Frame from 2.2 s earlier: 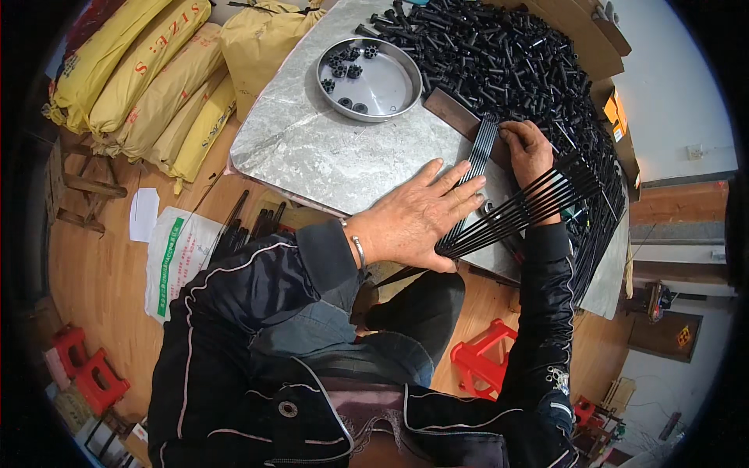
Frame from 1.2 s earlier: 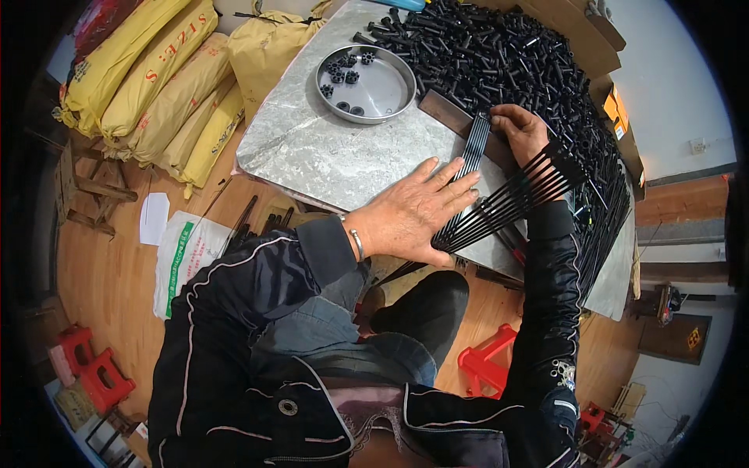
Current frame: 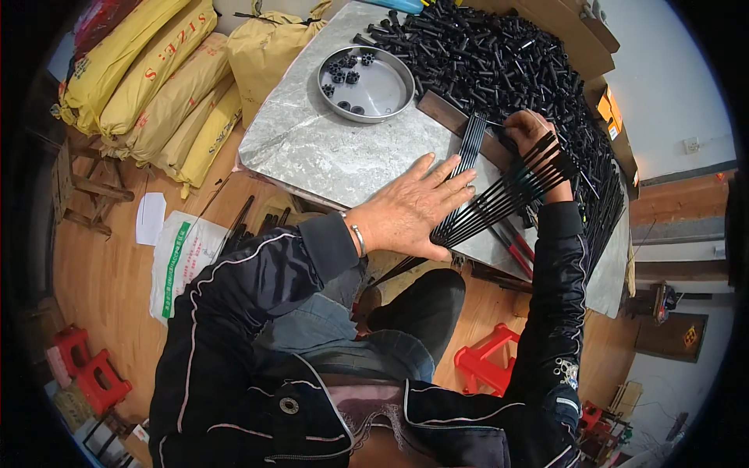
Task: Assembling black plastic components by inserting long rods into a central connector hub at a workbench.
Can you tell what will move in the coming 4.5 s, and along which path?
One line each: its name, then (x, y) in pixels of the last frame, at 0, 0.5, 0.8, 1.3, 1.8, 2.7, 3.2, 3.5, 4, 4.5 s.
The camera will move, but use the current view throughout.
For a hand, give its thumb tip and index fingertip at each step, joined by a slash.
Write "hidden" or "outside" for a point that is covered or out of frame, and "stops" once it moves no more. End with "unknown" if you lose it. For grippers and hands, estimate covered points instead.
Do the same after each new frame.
bundle of black umbrella ribs: (452, 222) (450, 221) (449, 223) (450, 223) (452, 222) (436, 212) (438, 212) (445, 214) (447, 228) (447, 229)
right hand: (514, 130)/(511, 123) (510, 130)/(510, 125) (512, 126)/(511, 118) (502, 124)/(498, 120) (507, 122)/(503, 110) outside outside (538, 194)/(535, 188) (504, 133)/(503, 128) (506, 130)/(503, 123)

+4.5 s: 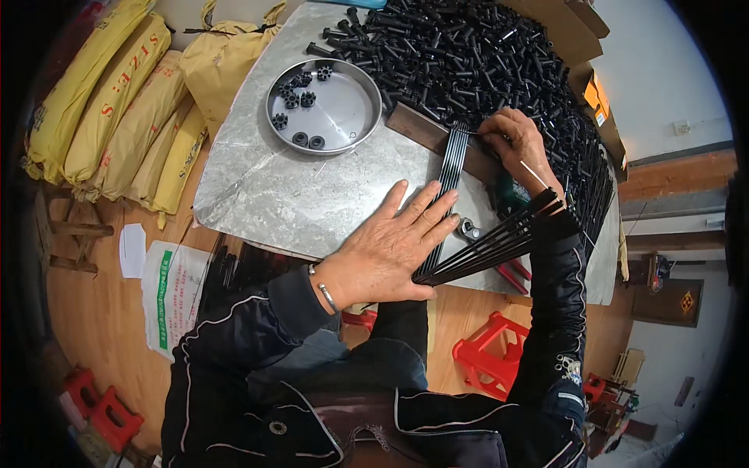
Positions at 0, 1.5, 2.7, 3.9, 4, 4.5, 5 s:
bundle of black umbrella ribs: (432, 260) (431, 261) (421, 256) (422, 255) (420, 257) (418, 259) (416, 268)
left hand: (432, 292)/(453, 219) (433, 293)/(455, 218) (409, 292)/(450, 224) (415, 298)/(451, 224) (413, 298)/(451, 223) (412, 296)/(449, 223) (416, 303)/(444, 233)
right hand: (491, 137)/(487, 130) (485, 141)/(469, 127) (470, 134)/(460, 125) (459, 132)/(455, 122) (461, 130)/(460, 116) (466, 136)/(466, 134) (539, 187)/(540, 182)

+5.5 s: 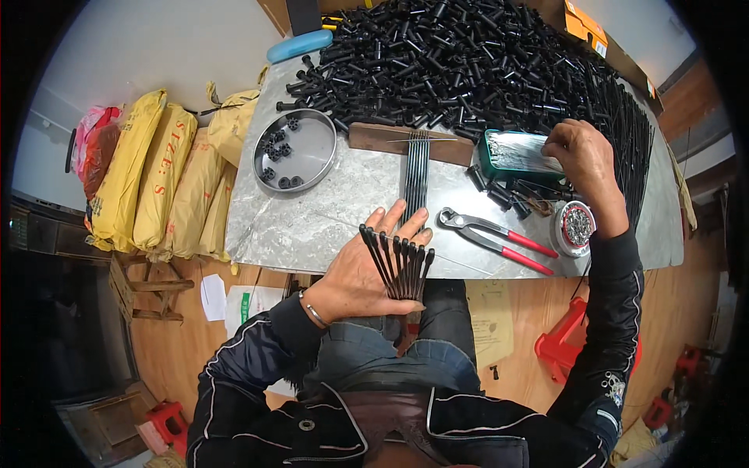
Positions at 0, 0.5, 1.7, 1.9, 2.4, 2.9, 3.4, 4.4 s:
thin silver wire: (532, 150) (426, 136) stops
right hand: (554, 148)/(557, 145) (465, 131)/(460, 127) (467, 135)/(459, 129) (465, 133)/(458, 130) (455, 125)/(447, 126) (452, 126)/(448, 127) (449, 127)/(443, 125) (458, 129)/(449, 126)

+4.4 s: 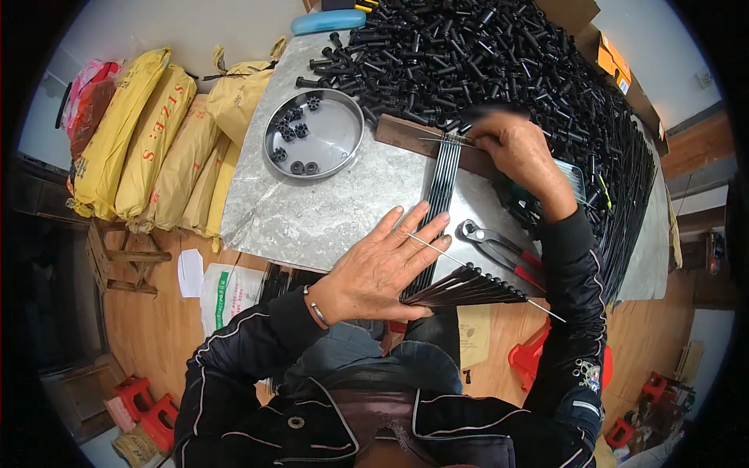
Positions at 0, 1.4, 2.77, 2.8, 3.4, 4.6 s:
bundle of black umbrella ribs: (424, 281) (424, 281) (422, 278) (423, 278) (220, 217) (453, 263)
left hand: (428, 311)/(446, 239) (429, 312)/(449, 238) (425, 308)/(445, 238) (426, 308)/(446, 238) (295, 287)/(325, 247) (473, 320)/(475, 320)
right hand: (487, 141)/(478, 136) (485, 138)/(478, 132) (479, 136)/(477, 130) (479, 136)/(476, 129) (394, 286)/(383, 255) (398, 357)/(403, 319)

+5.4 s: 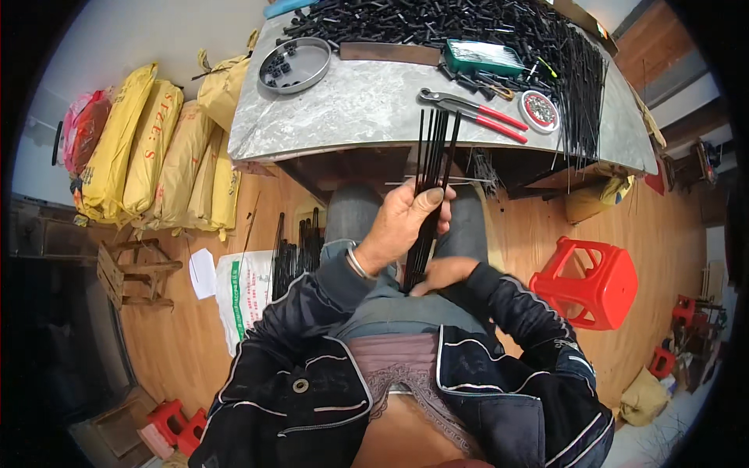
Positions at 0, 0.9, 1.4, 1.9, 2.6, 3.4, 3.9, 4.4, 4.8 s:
bundle of black umbrella ribs: (427, 216) (432, 236) (434, 236) (435, 239) (433, 241) (435, 244) (435, 244) (429, 244) (416, 237)
thin silver wire: hidden (446, 176) (443, 178) (440, 178) (443, 177) (443, 180) (445, 181) (454, 185) (430, 180)
left hand: (438, 191)/(448, 194) (442, 189)/(447, 182) (438, 190)/(440, 179) (440, 191)/(444, 179) (435, 195)/(438, 178) (434, 196)/(437, 181) (434, 197)/(437, 182) (440, 202)/(449, 189) (347, 147)/(430, 167)
right hand: (416, 291)/(412, 284) (471, 185)/(468, 174) (465, 180)/(457, 174) (458, 183)/(452, 183) (444, 194)/(444, 193) (440, 198)/(443, 196) (442, 202)/(447, 201) (430, 218)/(417, 208) (411, 217)/(396, 216)

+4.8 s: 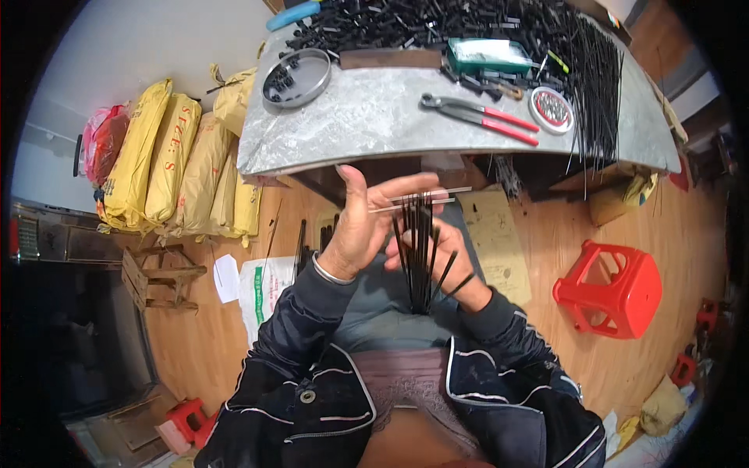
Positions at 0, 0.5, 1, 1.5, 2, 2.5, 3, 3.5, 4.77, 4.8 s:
bundle of black umbrella ribs: (418, 252) (423, 251) (423, 235) (445, 220) (439, 222) (437, 227) (436, 234) (412, 259) (415, 251) (415, 251)
thin silver wire: (431, 193) (436, 196) (435, 187) (444, 187) (441, 187) (442, 190) (449, 175) (426, 187) (432, 183) (433, 183)
black plastic connector hub: hidden hidden hidden hidden hidden outside (384, 162) (362, 181) (371, 164) (370, 163)
left hand: (339, 166)/(430, 180) (365, 155)/(427, 185) (391, 3)/(392, 3) outside outside outside (405, 176)/(408, 174) (379, 185)/(394, 179) (396, 169)/(401, 158) (396, 170)/(401, 158)
right hand: (410, 232)/(398, 230) (411, 233)/(397, 232) (416, 216)/(402, 216) (431, 206)/(415, 210) (430, 210)/(413, 213) (428, 214)/(412, 216) (428, 205)/(415, 203) (413, 216)/(404, 226) (413, 211)/(403, 215) (412, 211)/(403, 215)

